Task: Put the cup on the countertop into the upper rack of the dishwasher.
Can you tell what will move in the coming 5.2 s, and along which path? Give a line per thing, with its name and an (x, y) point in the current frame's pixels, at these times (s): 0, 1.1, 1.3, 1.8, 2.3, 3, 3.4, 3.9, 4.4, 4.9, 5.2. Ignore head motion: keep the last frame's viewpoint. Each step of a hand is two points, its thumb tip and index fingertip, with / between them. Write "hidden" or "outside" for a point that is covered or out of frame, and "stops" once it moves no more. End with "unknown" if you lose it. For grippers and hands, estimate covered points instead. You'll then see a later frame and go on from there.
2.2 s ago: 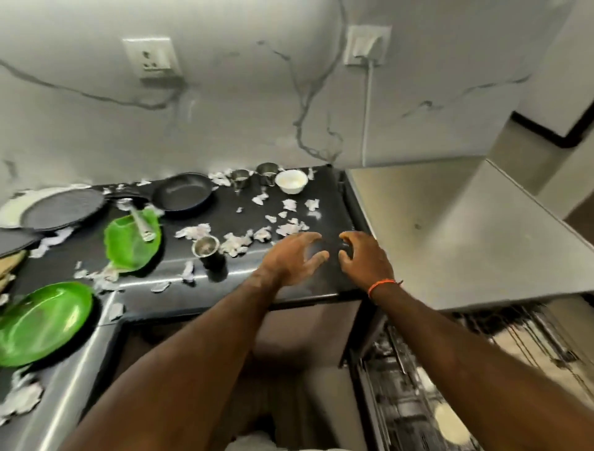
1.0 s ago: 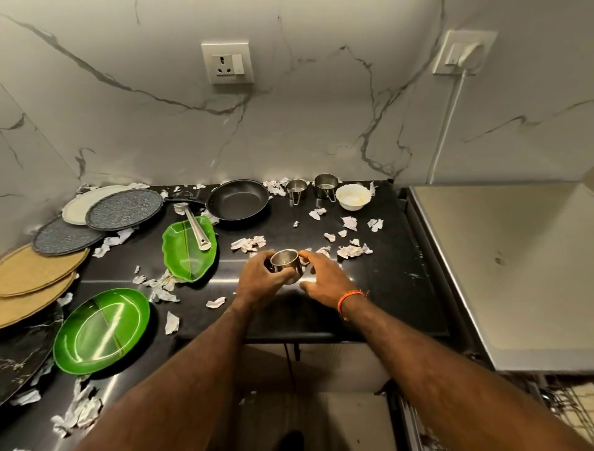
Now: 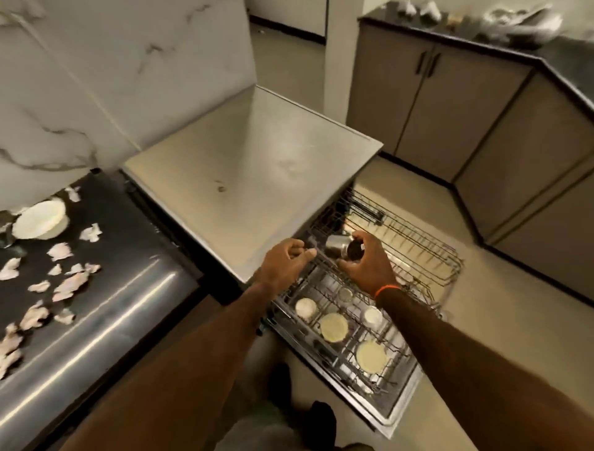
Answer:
small steel cup: (342, 247) (324, 277) (326, 277) stops
smaller steel measuring cup: outside outside outside outside outside outside outside outside outside (181, 234) (291, 224)
left hand: (316, 251)/(305, 247) (316, 265)/(319, 269) (320, 264)/(322, 268) (326, 261)/(316, 258) (277, 252)/(261, 232) (15, 284)/outside outside outside outside (165, 226)/(168, 219) (280, 229)/(283, 212)
right hand: (337, 264)/(354, 236) (321, 285)/(328, 264) (322, 283)/(332, 264) (330, 278)/(340, 258) (297, 259)/(291, 230) (54, 267)/(41, 243) outside outside (6, 290)/(6, 285) (189, 261)/(199, 256) (298, 252)/(303, 243)

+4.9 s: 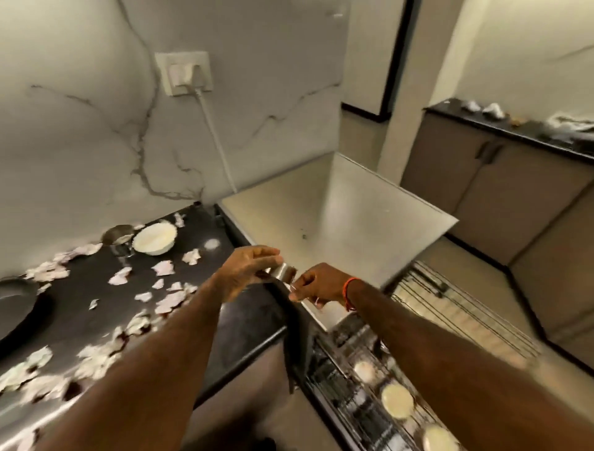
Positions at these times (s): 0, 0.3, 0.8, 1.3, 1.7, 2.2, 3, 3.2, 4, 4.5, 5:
smaller steel measuring cup: (283, 273) (380, 282) (461, 337) (463, 346) (461, 350) stops
larger steel measuring cup: (120, 239) (120, 239) (120, 239) (120, 239) (120, 239) (120, 239) (120, 239) (120, 239) (120, 239) (101, 249) (144, 266)
left hand: (281, 264)/(280, 258) (378, 285)/(378, 269) (460, 344)/(461, 323) (456, 348)/(461, 339) (456, 353)/(461, 343) (469, 336)/(462, 314) (302, 295)/(293, 268) (247, 291)/(239, 267) (105, 262)/(90, 248) (82, 242)/(80, 251) (123, 267)/(131, 259)
right hand: (292, 300)/(297, 297) (389, 310)/(392, 303) (473, 364)/(475, 361) (484, 368)/(479, 365) (481, 372)/(475, 366) (485, 363)/(482, 350) (333, 284)/(333, 268) (273, 282)/(271, 268) (119, 254)/(137, 261) (123, 270)/(119, 270) (151, 285)/(160, 289)

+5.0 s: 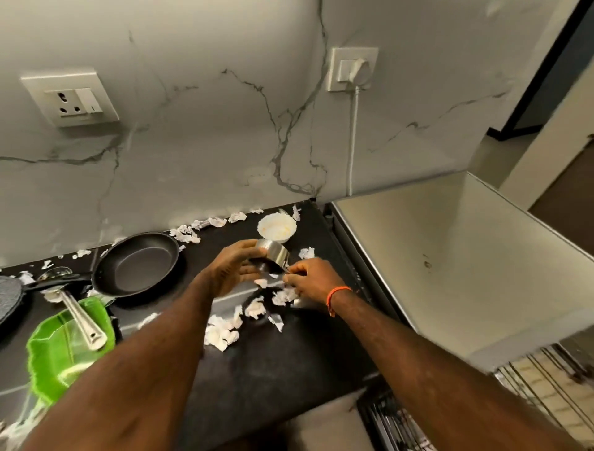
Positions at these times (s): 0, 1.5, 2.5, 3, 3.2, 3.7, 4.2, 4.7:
larger steel measuring cup: (273, 255) (553, 381) (538, 382) stops
small white bowl: (277, 227) (277, 227) (277, 227) (277, 227) (277, 227) (277, 227) (276, 226) (290, 223)
left hand: (269, 257)/(265, 247) (558, 397)/(552, 361) outside/(593, 382) (572, 400)/(544, 339) (472, 350)/(448, 299) (299, 259)/(285, 233) (267, 245)/(257, 219) (288, 226)/(280, 227)
right hand: (283, 279)/(289, 284) (565, 406)/(570, 402) outside (577, 404)/(576, 375) (492, 352)/(491, 323) (329, 264)/(330, 244) (295, 240)/(293, 215) (302, 234)/(306, 209)

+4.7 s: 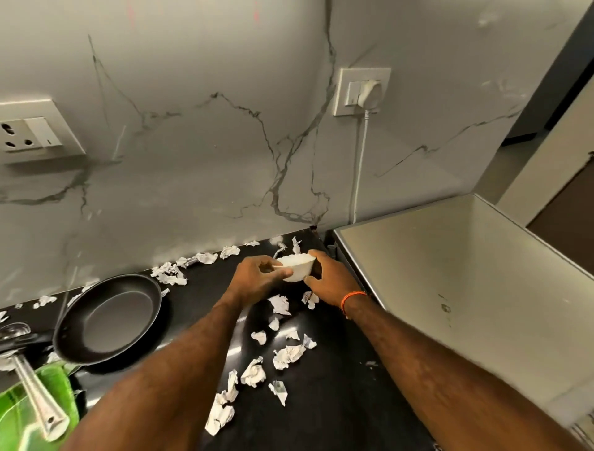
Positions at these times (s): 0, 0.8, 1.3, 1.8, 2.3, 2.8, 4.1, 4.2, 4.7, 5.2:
small white bowl: (294, 267) outside outside outside outside outside outside stops
left hand: (292, 274)/(283, 272) outside outside outside outside outside outside outside outside outside
right hand: (308, 280)/(311, 250) outside outside outside outside outside outside outside outside outside

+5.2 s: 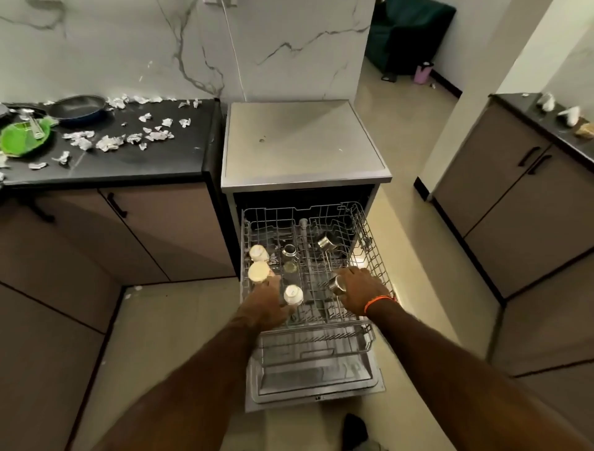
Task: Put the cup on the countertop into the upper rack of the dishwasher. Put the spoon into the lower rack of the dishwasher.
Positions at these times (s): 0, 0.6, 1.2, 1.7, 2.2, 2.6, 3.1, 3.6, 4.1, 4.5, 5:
upper dishwasher wire rack: (311, 263) (311, 263) (309, 271) (305, 245) (301, 218) (300, 214) stops
left hand: (296, 308)/(278, 280) (327, 326)/(307, 301) (290, 327)/(301, 321) (288, 285)/(294, 282) (279, 238)/(288, 233) (280, 220)/(285, 214) (290, 222)/(284, 210) (282, 245)/(269, 237) (219, 303)/(183, 286) (100, 315)/(61, 298) (16, 281)/outside
right hand: (334, 293)/(339, 272) (369, 308)/(360, 288) (360, 317)/(343, 318) (345, 288)/(337, 283) (334, 236)/(325, 234) (327, 217)/(320, 213) (320, 217)/(321, 211) (318, 232)/(319, 228) (260, 271)/(252, 259) (155, 286)/(146, 272) (103, 253)/(99, 242)

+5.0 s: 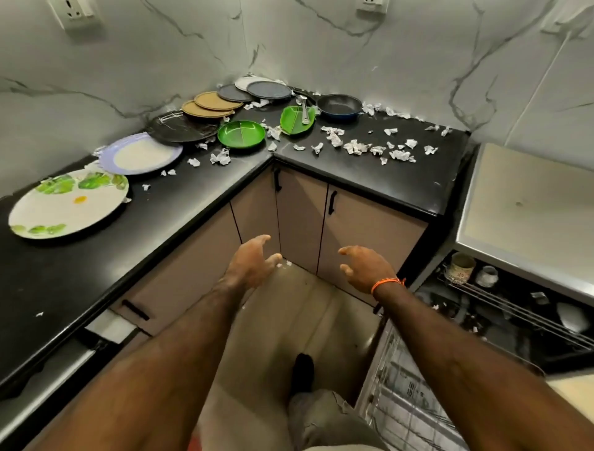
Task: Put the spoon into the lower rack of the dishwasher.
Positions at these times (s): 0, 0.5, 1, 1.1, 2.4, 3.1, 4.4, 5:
steel ladle spoon: (304, 111) (304, 111) (304, 111) (304, 111) (294, 107) (375, 166) (467, 388) (438, 391)
green leaf-shaped plate: (297, 120) (297, 120) (297, 120) (297, 120) (294, 121) (297, 104) hidden hidden
left hand: (280, 256)/(266, 235) (299, 185)/(293, 178) (304, 133)/(301, 129) (302, 125)/(300, 119) (289, 105)/(277, 108) (372, 121)/(370, 132) (490, 376)/(490, 379) (466, 389)/(446, 391)
right hand: (343, 266)/(340, 250) (321, 189)/(320, 182) (315, 140)/(317, 138) (314, 131)/(316, 129) (300, 117)/(302, 116) (379, 191)/(378, 187) (462, 388)/(468, 389) (435, 391)/(437, 387)

